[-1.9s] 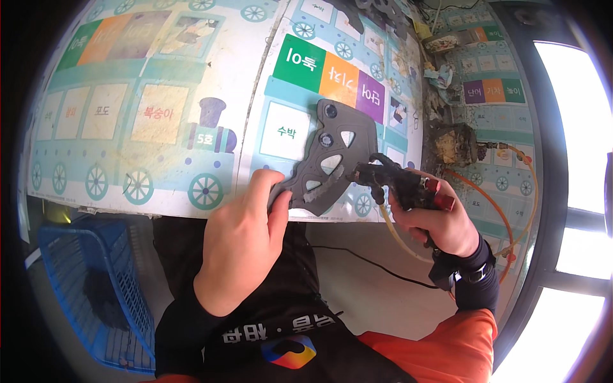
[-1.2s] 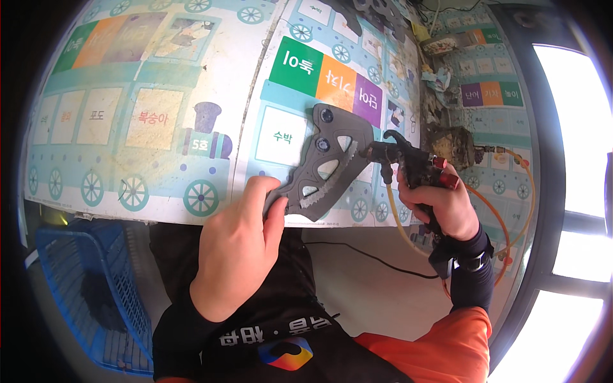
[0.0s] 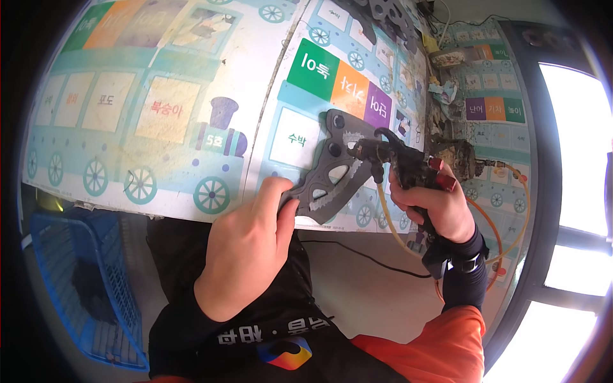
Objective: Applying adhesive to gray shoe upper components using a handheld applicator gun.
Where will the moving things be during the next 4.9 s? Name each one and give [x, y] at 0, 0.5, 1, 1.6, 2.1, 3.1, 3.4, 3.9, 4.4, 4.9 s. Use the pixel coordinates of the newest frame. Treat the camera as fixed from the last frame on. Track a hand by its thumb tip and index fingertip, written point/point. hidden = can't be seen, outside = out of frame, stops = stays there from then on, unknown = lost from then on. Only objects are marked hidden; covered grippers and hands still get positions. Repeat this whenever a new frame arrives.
black and red adhesive gun: [409, 164] [413, 186] [406, 184] [393, 196] [400, 210] [414, 196] [408, 168] [399, 170] [400, 169] [395, 165]
right hand: [398, 192]/[396, 183] [401, 211]/[396, 198] [397, 211]/[391, 190] [378, 230]/[374, 193] [384, 242]/[382, 218] [414, 231]/[408, 192] [405, 184]/[407, 168] [398, 182]/[404, 164] [399, 179]/[402, 164] [390, 179]/[395, 165]

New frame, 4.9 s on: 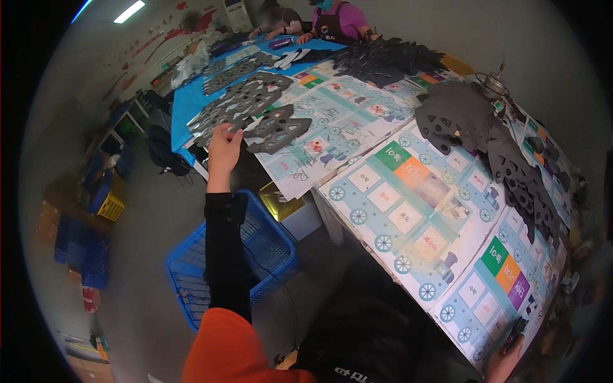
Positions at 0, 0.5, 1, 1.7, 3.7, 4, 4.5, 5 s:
black and red adhesive gun: [513, 335] [506, 331] [504, 331] [540, 361] [486, 350] [489, 350] [499, 349] [509, 342]
gray shoe upper piece: hidden hidden hidden [499, 314] hidden [484, 308] stops
left hand: [240, 134]/[228, 129] [481, 157]/[472, 136] [496, 164]/[488, 165] [469, 323]/[481, 294] unknown
right hand: [506, 343]/[514, 336] [497, 343]/[509, 338] [493, 348]/[509, 337] outside/[539, 356] [475, 367]/[486, 339] [476, 368]/[487, 342] [483, 368]/[500, 343] [491, 358]/[495, 350]

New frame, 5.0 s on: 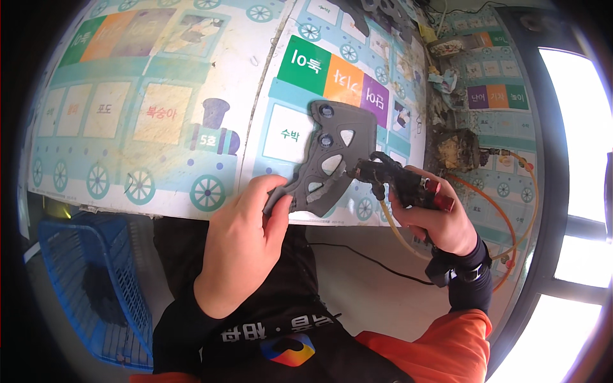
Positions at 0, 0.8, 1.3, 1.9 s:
black and red adhesive gun: [405, 185] [418, 156] [412, 146] [404, 150]
right hand: [392, 216]/[389, 201] [408, 185]/[402, 171] [403, 175]/[397, 163] [391, 178]/[387, 168]

